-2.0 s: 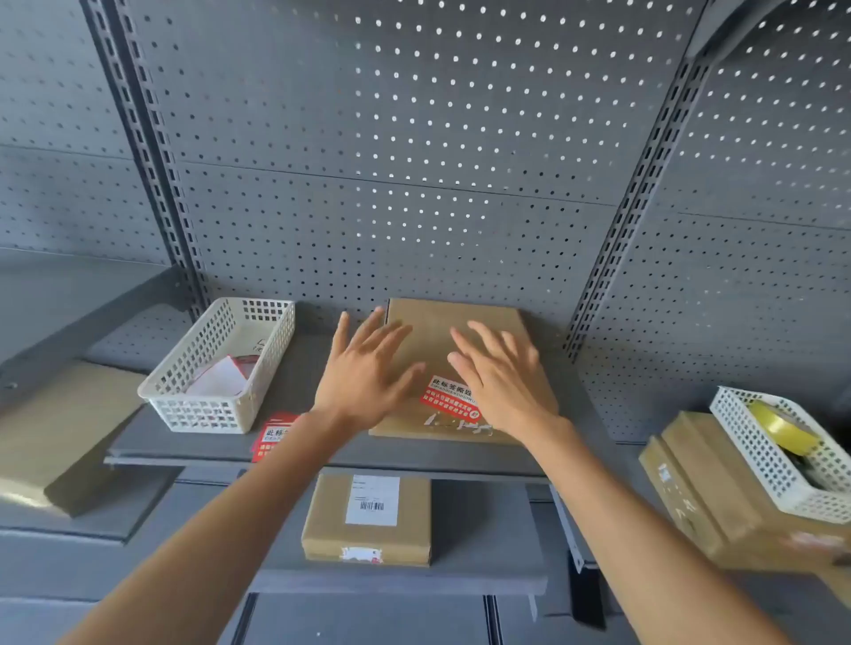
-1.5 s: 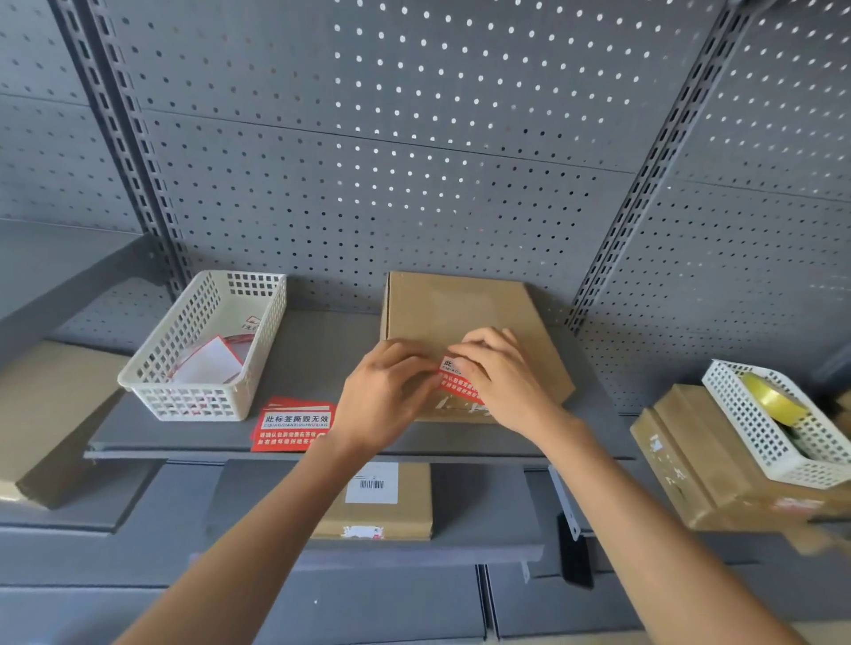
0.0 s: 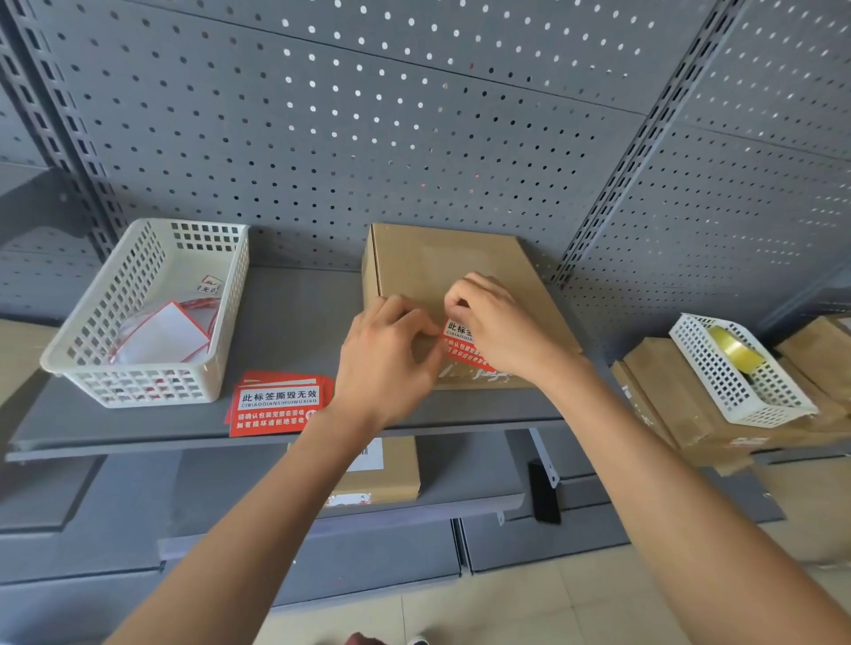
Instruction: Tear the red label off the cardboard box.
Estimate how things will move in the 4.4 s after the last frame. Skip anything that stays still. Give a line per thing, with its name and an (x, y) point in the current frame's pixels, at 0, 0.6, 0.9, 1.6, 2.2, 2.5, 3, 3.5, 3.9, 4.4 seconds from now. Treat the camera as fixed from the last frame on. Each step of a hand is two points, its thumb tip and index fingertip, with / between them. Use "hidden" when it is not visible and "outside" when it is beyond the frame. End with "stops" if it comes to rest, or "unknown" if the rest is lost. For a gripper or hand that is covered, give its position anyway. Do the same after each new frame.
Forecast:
left hand: (441, 338)/(433, 338) (451, 320)/(450, 322) (451, 320)/(448, 322) (457, 319)/(455, 320) (458, 322)/(455, 325) (455, 322)/(453, 325) (456, 321)/(454, 324) (448, 335)/(441, 335) (440, 332)/(437, 338) (438, 337)/(435, 331)
right hand: (457, 308)/(457, 320) (472, 309)/(467, 296) (477, 328)/(475, 328) (500, 335)/(497, 334) (514, 341)/(510, 334) (515, 339)/(514, 343) (498, 337)/(501, 316) (467, 332)/(466, 329) (470, 331)/(469, 327) (453, 340)/(453, 331)

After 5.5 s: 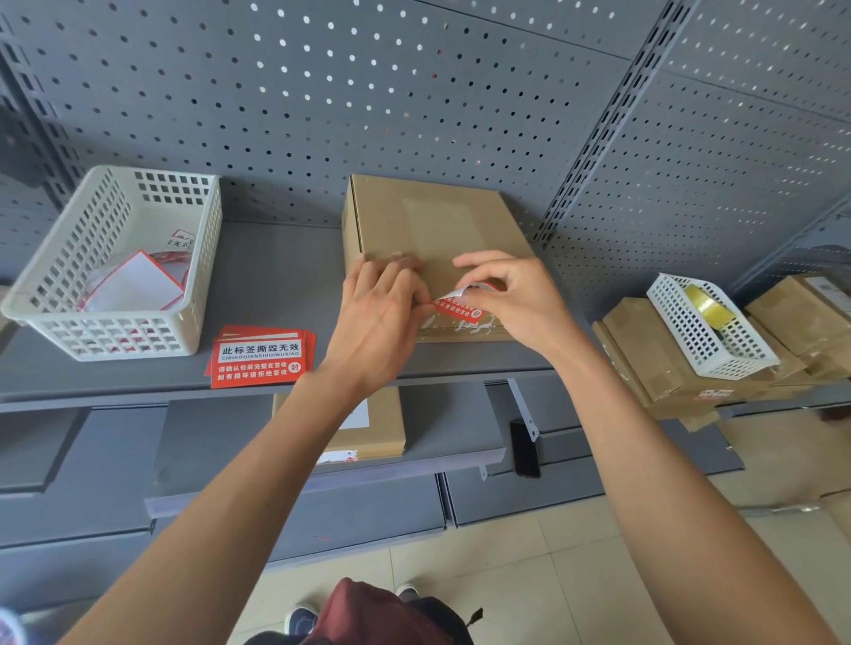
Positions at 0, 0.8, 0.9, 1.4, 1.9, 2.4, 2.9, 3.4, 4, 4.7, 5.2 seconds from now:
left hand: (425, 309)/(415, 306) (426, 318)/(423, 313) (424, 326)/(424, 318) (441, 313)/(425, 309) (441, 295)/(436, 296) (444, 297)/(431, 298) (437, 296)/(429, 297) (441, 297)/(429, 298) (445, 302)/(428, 305) (445, 313)/(425, 315) (442, 321)/(432, 320)
right hand: (461, 297)/(457, 291) (469, 314)/(464, 308) (476, 319)/(469, 312) (477, 309)/(478, 287) (476, 297)/(477, 292) (479, 298)/(477, 296) (488, 304)/(488, 284) (495, 304)/(496, 302) (495, 310)/(498, 311) (495, 315)/(500, 316) (474, 321)/(484, 311)

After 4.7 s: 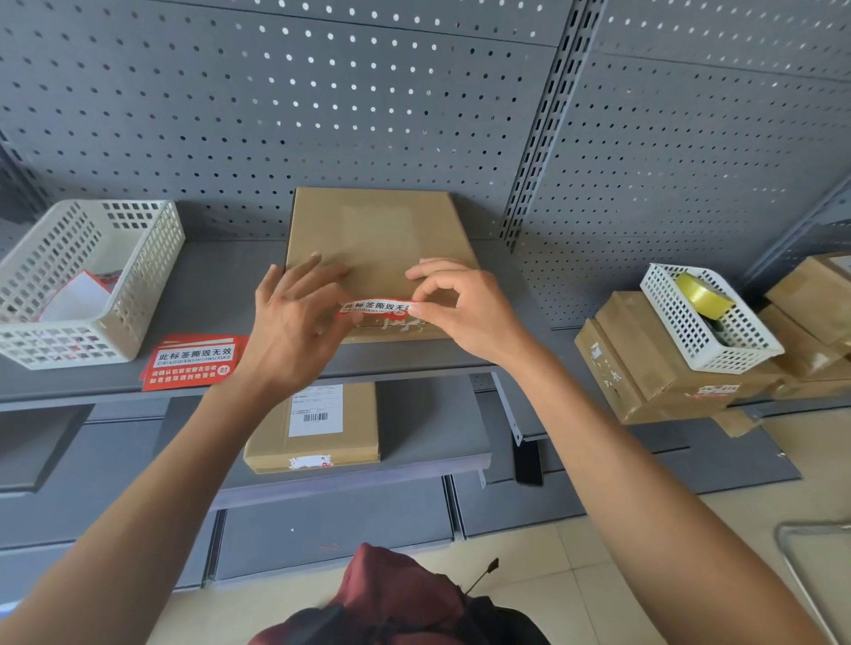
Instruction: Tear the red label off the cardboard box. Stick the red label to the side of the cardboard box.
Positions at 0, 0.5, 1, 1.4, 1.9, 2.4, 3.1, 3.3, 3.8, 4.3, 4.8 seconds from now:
red and white label: (378, 309) (379, 315) (373, 328) (381, 345) (425, 333) (412, 342) (406, 332) (403, 333) (393, 304) (392, 226) (388, 207)
flat brown cardboard box: (379, 259) (379, 259) (379, 259) (379, 259) (379, 259) (379, 259) (379, 259) (377, 260) (377, 249) (375, 214) (376, 200)
left hand: (356, 311)/(345, 315) (355, 320)/(348, 319) (356, 342)/(349, 340) (364, 351)/(354, 347) (365, 335)/(372, 342) (381, 335)/(383, 335) (371, 330)/(372, 326) (371, 329)/(374, 322) (360, 308)/(366, 305) (355, 226)/(361, 230) (349, 193)/(353, 211)
right hand: (413, 311)/(416, 312) (394, 318)/(404, 308) (396, 326)/(402, 328) (404, 344)/(410, 340) (452, 328)/(449, 332) (441, 330)/(439, 336) (437, 329)/(437, 328) (433, 329)/(431, 331) (426, 297)/(425, 300) (425, 221)/(427, 232) (421, 201)/(427, 214)

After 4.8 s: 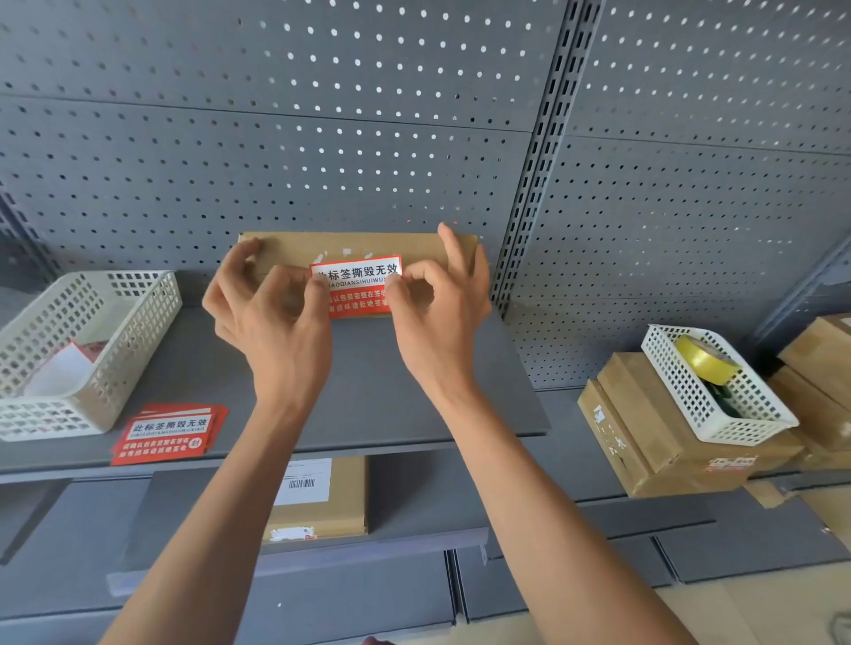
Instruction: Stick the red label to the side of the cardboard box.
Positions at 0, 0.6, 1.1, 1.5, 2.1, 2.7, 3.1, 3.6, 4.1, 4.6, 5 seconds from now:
left hand: (319, 275)/(323, 292) (323, 257)/(320, 289) (325, 255)/(321, 289) (323, 256)/(318, 290) (328, 252)/(321, 288) (324, 252)/(320, 287) (326, 257)/(316, 285) (325, 253)/(310, 280) (350, 240)/(313, 273) (316, 242)/(311, 276) (314, 245)/(308, 278)
right hand: (391, 281)/(397, 293) (386, 274)/(396, 291) (390, 274)/(397, 293) (390, 272)/(397, 291) (393, 267)/(406, 293) (393, 271)/(406, 292) (397, 270)/(416, 251) (421, 267)/(413, 230) (364, 238)/(405, 230) (396, 247)/(405, 234) (410, 252)/(407, 235)

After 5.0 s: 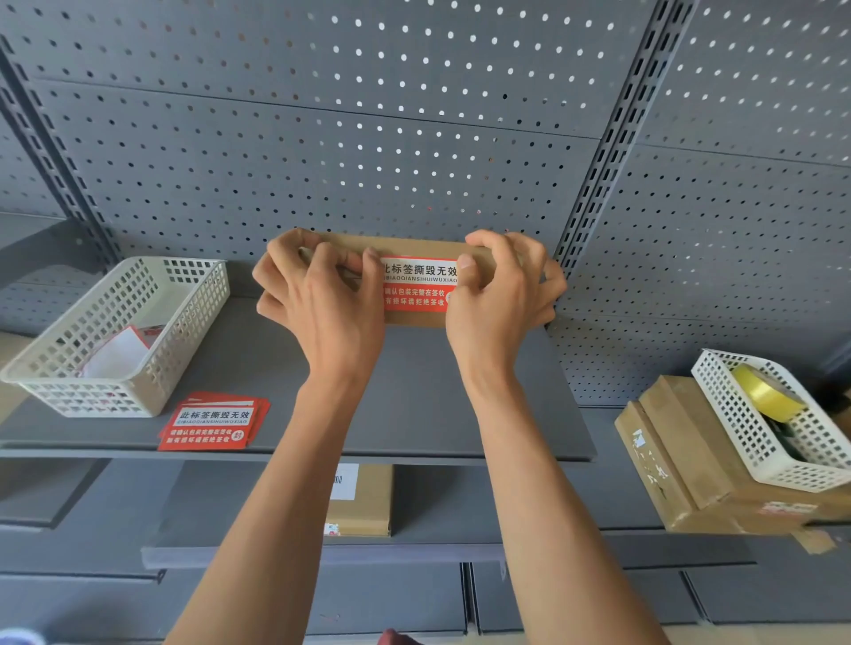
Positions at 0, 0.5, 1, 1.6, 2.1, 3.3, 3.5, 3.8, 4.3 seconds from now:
left hand: (372, 248)/(363, 281) (389, 266)/(370, 275) (385, 280)/(370, 277) (422, 280)/(370, 275) (423, 309)/(369, 276) (427, 301)/(370, 274) (417, 304)/(370, 275) (393, 303)/(370, 277) (401, 282)/(373, 280)
right hand: (467, 261)/(466, 243) (453, 269)/(465, 237) (455, 292)/(468, 244) (433, 269)/(460, 245) (429, 301)/(463, 246) (431, 304)/(458, 238) (444, 308)/(460, 239) (456, 307)/(465, 240) (441, 285)/(460, 245)

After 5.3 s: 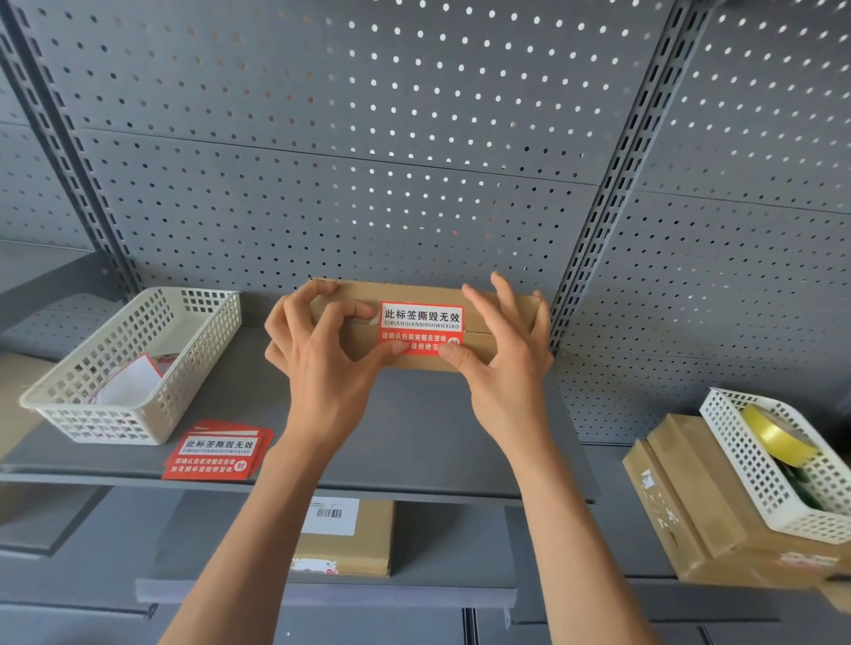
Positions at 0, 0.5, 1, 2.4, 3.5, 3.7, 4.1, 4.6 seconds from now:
left hand: (406, 341)/(376, 316) (378, 337)/(376, 320) (412, 292)/(374, 322) (392, 340)/(363, 300) (395, 348)/(361, 300) (385, 345)/(361, 301) (417, 317)/(359, 303) (394, 317)/(359, 302)
right hand: (442, 341)/(466, 286) (465, 341)/(466, 289) (423, 293)/(465, 291) (457, 340)/(464, 292) (450, 348)/(468, 281) (469, 349)/(468, 284) (421, 317)/(459, 291) (450, 316)/(464, 286)

